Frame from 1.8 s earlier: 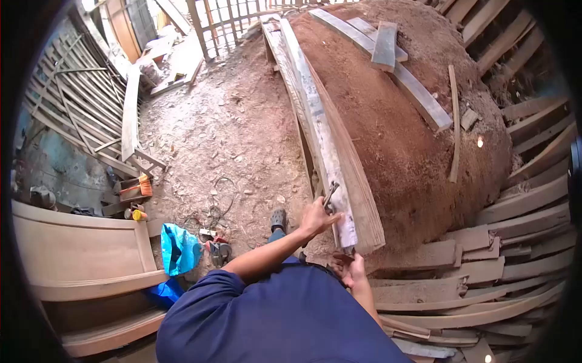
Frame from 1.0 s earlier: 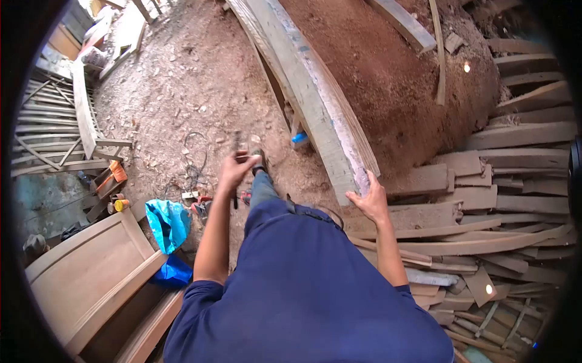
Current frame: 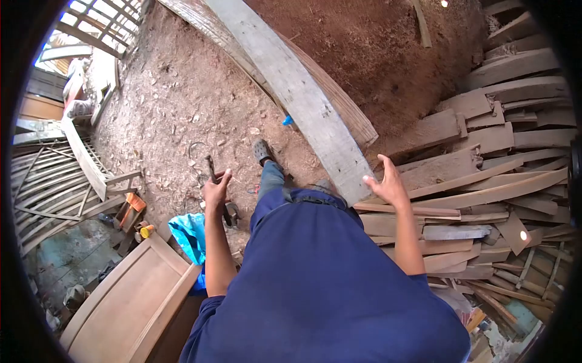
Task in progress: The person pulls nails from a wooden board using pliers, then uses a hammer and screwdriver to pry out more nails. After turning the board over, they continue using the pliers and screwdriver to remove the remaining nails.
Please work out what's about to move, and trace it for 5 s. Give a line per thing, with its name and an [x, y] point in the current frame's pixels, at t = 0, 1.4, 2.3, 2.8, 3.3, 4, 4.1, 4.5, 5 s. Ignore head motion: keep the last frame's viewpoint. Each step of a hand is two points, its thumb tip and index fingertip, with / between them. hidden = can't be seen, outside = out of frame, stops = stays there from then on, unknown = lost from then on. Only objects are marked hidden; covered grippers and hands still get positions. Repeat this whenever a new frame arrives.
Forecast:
long gray and blue painted wooden board: [286, 73] [262, 33] [292, 46] stops
metal pincer pliers with black handles: [216, 183] [224, 180] [300, 130] [350, 153] [353, 127] [336, 122] [329, 119] [336, 126] [326, 113]
left hand: [228, 172]/[226, 174] [239, 166]/[234, 170] [324, 127]/[324, 124] [305, 165]/[309, 136] [310, 59]/[311, 43] unknown
right hand: [363, 180]/[379, 156] [366, 159]/[375, 120] [305, 176]/[320, 136] [344, 176]/[345, 165] [354, 136]/[349, 129] [334, 123]/[327, 120] [338, 128]/[330, 124] [337, 131]/[330, 125] [328, 117]/[321, 116]

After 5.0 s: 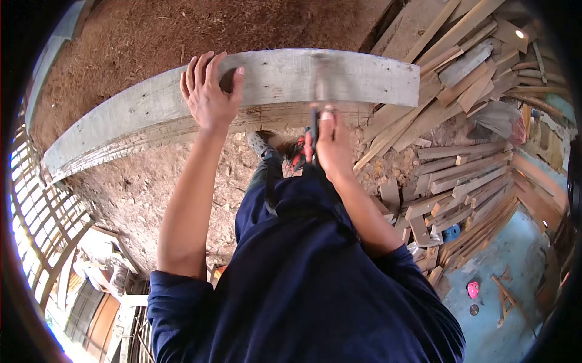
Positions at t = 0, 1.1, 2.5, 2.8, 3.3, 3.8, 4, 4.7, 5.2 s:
metal pincer pliers with black handles: [320, 106] [382, 89] [337, 52] [325, 48] [326, 44] [327, 46] [329, 46] [287, 48] [335, 46]
left hand: [241, 70]/[224, 54] [239, 69]/[222, 53] [230, 72]/[213, 56] stops
right hand: [329, 111]/[316, 110] [380, 101]/[375, 101] [363, 53]/[365, 45] [347, 45]/[357, 44] [349, 41]/[354, 34] [350, 41]/[357, 35] [353, 41]/[360, 38] [307, 48]/[295, 41] [360, 40]/[362, 34]

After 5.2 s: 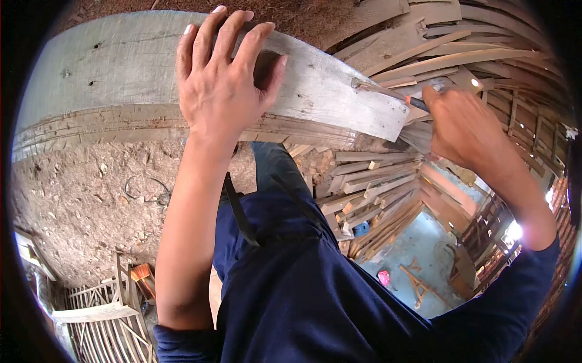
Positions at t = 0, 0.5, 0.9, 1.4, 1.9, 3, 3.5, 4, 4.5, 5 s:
metal pincer pliers with black handles: [408, 100] [422, 115] [403, 109] [412, 103] [416, 100] [378, 119] [371, 120] [414, 128] [402, 120] [391, 113]
left hand: [286, 53]/[277, 23] [283, 54]/[276, 24] [283, 54]/[275, 24] [286, 55]/[279, 24] [289, 55]/[282, 24] [282, 58]/[274, 25] [286, 57]/[273, 23] [280, 56]/[267, 24] [276, 59]/[245, 30] [277, 62]/[242, 32]
right hand: [444, 120]/[442, 110] [447, 140]/[443, 135] [418, 129]/[418, 136] [423, 130]/[433, 129] [428, 118]/[432, 118] [388, 134]/[392, 135] [384, 137]/[390, 140] [411, 139]/[407, 131] [391, 133]/[399, 124] [398, 132]/[388, 124]

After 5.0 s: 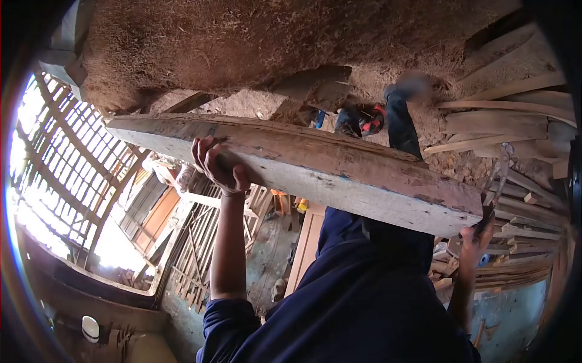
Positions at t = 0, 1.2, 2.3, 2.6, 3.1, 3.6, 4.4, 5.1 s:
long gray and blue painted wooden board: [255, 156] [255, 156] [255, 156] [255, 156] [255, 156] [255, 156] [229, 196] [259, 158]
metal pincer pliers with black handles: [493, 191] [491, 190] hidden hidden [400, 271] [300, 243] [303, 229] [270, 223]
left hand: [239, 167]/[218, 145] [238, 168]/[219, 144] [233, 178]/[214, 158] [233, 176]/[214, 154] [254, 203]/[213, 203] [282, 233]/[293, 235] [292, 229]/[284, 210] [253, 215]/[257, 212]
right hand: [465, 232]/[490, 200] [464, 231]/[487, 198] [362, 244]/[359, 243] [356, 233]/[353, 234] [399, 284]/[400, 275] [406, 298]/[430, 300] [414, 261]/[436, 253] [411, 266]/[427, 250]

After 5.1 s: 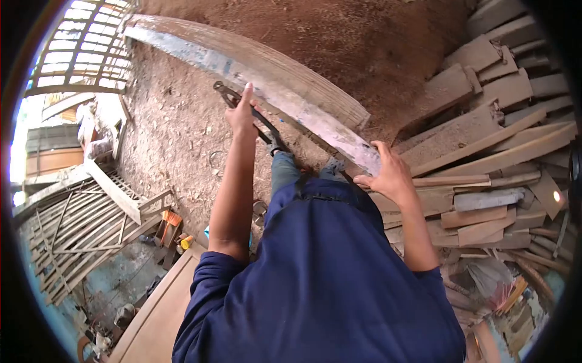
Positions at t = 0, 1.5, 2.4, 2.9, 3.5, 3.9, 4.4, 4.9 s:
long gray and blue painted wooden board: [259, 85] [247, 94] [242, 104] [241, 104] [241, 103] [242, 103] [246, 85] [251, 79]
metal pincer pliers with black handles: [245, 111] [220, 119] [225, 132] [225, 132] [225, 133] [224, 132] [217, 102] [221, 96]
left hand: [252, 85]/[247, 94] [223, 96]/[226, 102] [223, 113]/[227, 118] [224, 115]/[227, 118] [225, 116]/[229, 120] [224, 114]/[228, 119] [230, 84]/[228, 92] [235, 76]/[231, 82]
right hand: [361, 177]/[378, 143] [371, 178]/[363, 173] [361, 180]/[355, 175] [364, 180]/[362, 174] [364, 181]/[364, 174] [363, 178]/[364, 172] [385, 158]/[365, 161] [396, 164]/[379, 172]

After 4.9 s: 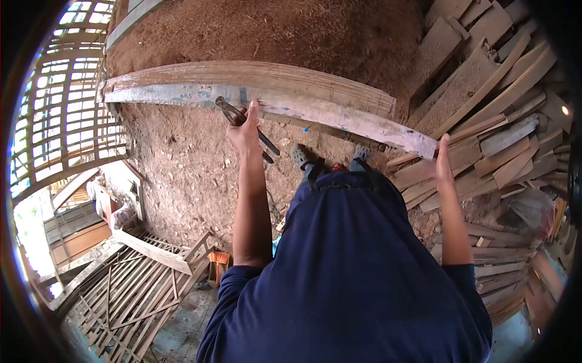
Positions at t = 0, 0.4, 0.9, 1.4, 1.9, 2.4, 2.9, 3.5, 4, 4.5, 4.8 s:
metal pincer pliers with black handles: [246, 128] [247, 139] [234, 173] [241, 187] [247, 199] [246, 197] [247, 200] [248, 197] [260, 154] [303, 202] [318, 267]
left hand: [254, 103]/[251, 111] [248, 116]/[249, 118] [227, 154]/[231, 156] [237, 168]/[238, 170] [242, 181]/[245, 185] [241, 180]/[244, 184] [241, 184]/[245, 186] [244, 181]/[246, 183] [278, 145]/[273, 128] [276, 205]/[306, 175] [279, 146]/[291, 105]
right hand: [436, 138]/[420, 150] [420, 153]/[437, 124] [428, 118]/[426, 123] [411, 102]/[426, 92] [353, 101]/[341, 93] [350, 99]/[342, 93] [347, 92]/[348, 83] [353, 90]/[354, 82] [295, 184]/[296, 157] [292, 218]/[299, 214] [305, 264]/[304, 263]

